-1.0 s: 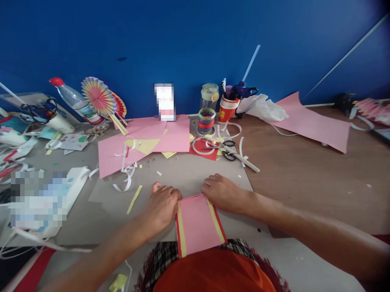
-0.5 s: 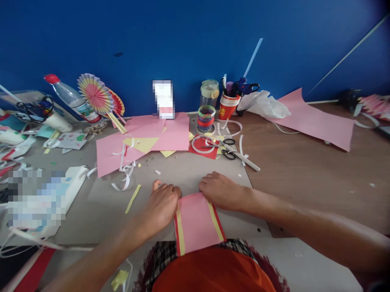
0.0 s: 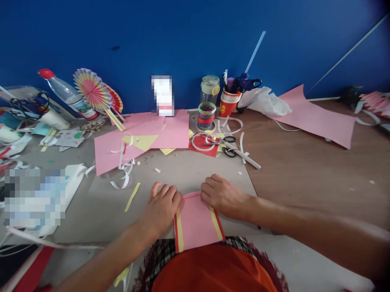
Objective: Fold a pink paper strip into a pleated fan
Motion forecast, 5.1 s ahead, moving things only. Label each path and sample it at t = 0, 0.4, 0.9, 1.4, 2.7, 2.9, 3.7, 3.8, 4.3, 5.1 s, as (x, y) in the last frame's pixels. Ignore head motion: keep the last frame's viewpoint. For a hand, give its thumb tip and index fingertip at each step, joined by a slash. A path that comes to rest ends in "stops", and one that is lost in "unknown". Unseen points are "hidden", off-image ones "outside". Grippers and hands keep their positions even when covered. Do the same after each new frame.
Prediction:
pink paper with red and yellow borders: (197, 221) (197, 223) (197, 224) (195, 227) (189, 189) (186, 161) (187, 181) (186, 181) stops
left hand: (171, 198)/(176, 203) (173, 208)/(179, 208) (172, 207)/(178, 209) (175, 201)/(177, 204) (168, 175)/(172, 180) (166, 176)/(172, 176) (175, 197)/(177, 202) stops
right hand: (207, 194)/(209, 198) (217, 206)/(213, 206) (213, 198)/(212, 202) (206, 193)/(206, 194) (207, 171)/(207, 176) (210, 168)/(208, 169) (205, 192)/(207, 197) (205, 191)/(206, 195) (205, 188)/(206, 189) (209, 189)/(208, 193)

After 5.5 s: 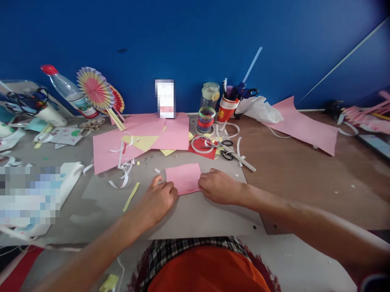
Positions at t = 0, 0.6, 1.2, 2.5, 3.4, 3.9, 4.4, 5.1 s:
pink paper with red and yellow borders: (184, 179) (197, 223) (191, 214) (193, 220) (193, 221) (194, 221) (191, 218) (189, 206)
left hand: (174, 193)/(173, 198) (175, 200)/(172, 204) (166, 198)/(170, 203) (167, 219)/(176, 207) (170, 202)/(174, 209) (172, 201)/(173, 208) (171, 199)/(172, 206) (168, 194)/(173, 199)
right hand: (205, 188)/(204, 190) (216, 191)/(216, 196) (202, 192)/(205, 197) (213, 208)/(211, 208) (211, 197)/(208, 201) (207, 194)/(205, 194) (208, 197)/(205, 197) (209, 190)/(209, 197)

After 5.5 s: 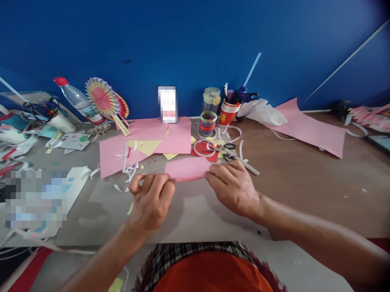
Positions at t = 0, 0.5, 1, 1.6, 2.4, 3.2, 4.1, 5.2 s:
pink paper with red and yellow borders: (188, 169) (188, 189) (187, 187) (188, 187) (188, 185) (192, 214) (192, 220) (191, 223)
left hand: (168, 184)/(174, 186) (175, 203)/(178, 209) (176, 199)/(178, 204) (171, 201)/(177, 204) (173, 199)/(175, 203) (172, 197)/(172, 203) (170, 207)/(175, 209) (167, 205)/(173, 211)
right hand: (211, 178)/(208, 181) (209, 199)/(208, 205) (210, 196)/(207, 198) (210, 194)/(208, 198) (208, 198)/(208, 199) (208, 195)/(209, 199) (216, 217)/(209, 210) (213, 207)/(207, 206)

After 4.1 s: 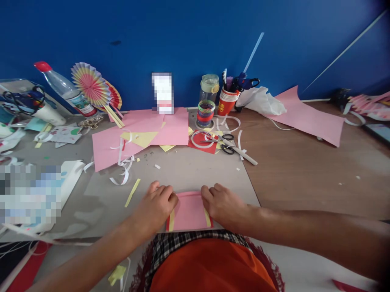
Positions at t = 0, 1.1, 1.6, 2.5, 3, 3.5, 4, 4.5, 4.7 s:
left hand: (167, 199)/(172, 201) (164, 197)/(171, 202) (165, 200)/(172, 203) (167, 196)/(169, 203) (170, 192)/(175, 195) (170, 191)/(172, 197) (170, 191)/(174, 195) (187, 197)/(185, 194) (186, 194)/(185, 194)
right hand: (214, 207)/(207, 201) (211, 197)/(205, 196) (212, 201)/(206, 201) (207, 191)/(207, 196) stops

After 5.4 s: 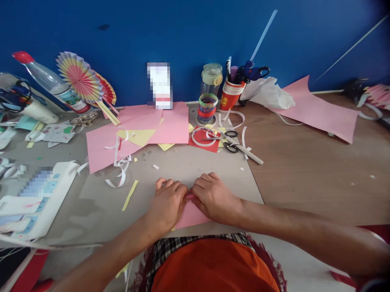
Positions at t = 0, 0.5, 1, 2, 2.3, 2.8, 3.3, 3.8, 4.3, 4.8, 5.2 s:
pink paper with red and yellow borders: (191, 210) (191, 209) (190, 208) (195, 179) (194, 158) (189, 160) (188, 161) (188, 163) (188, 163) (188, 165) (190, 163)
left hand: (184, 194)/(184, 200) (185, 195)/(187, 195) (184, 194)/(186, 198) (186, 168)/(190, 168) (185, 149)/(191, 146) (177, 152)/(185, 147) (178, 152)/(185, 151) (181, 153)/(185, 154) (178, 152)/(182, 157) (180, 153)/(183, 158) (182, 155)/(185, 154)
right hand: (194, 199)/(197, 198) (194, 198)/(197, 196) (193, 200)/(196, 195) (198, 166)/(194, 151) (198, 146)/(190, 136) (196, 149)/(188, 146) (191, 154)/(185, 147) (190, 149)/(190, 154) (191, 148)/(192, 154) (187, 153)/(188, 155) (193, 148)/(196, 156)

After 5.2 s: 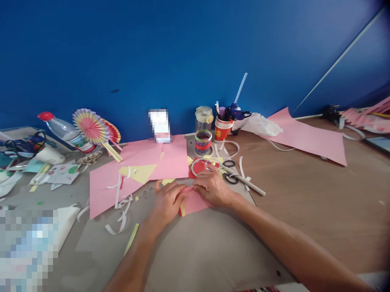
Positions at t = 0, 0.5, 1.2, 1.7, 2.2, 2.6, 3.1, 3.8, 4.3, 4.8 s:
pink paper with red and yellow borders: (193, 200) (194, 200) (193, 197) (193, 204) (191, 206) (190, 213) (189, 216) (188, 213) stops
left hand: (184, 192)/(187, 190) (181, 190)/(185, 189) (176, 189)/(180, 191) (173, 193)/(178, 193) (171, 210)/(177, 214) (174, 230)/(182, 234) (175, 230)/(178, 236) (175, 230)/(178, 237) (171, 233)/(178, 236) (178, 231)/(177, 236)
right hand: (195, 185)/(198, 192) (196, 185)/(198, 191) (204, 186)/(199, 183) (206, 186)/(204, 190) (214, 201)/(211, 206) (213, 219)/(215, 227) (214, 219)/(213, 225) (212, 216)/(211, 219) (215, 214)/(213, 219) (215, 213)/(214, 216)

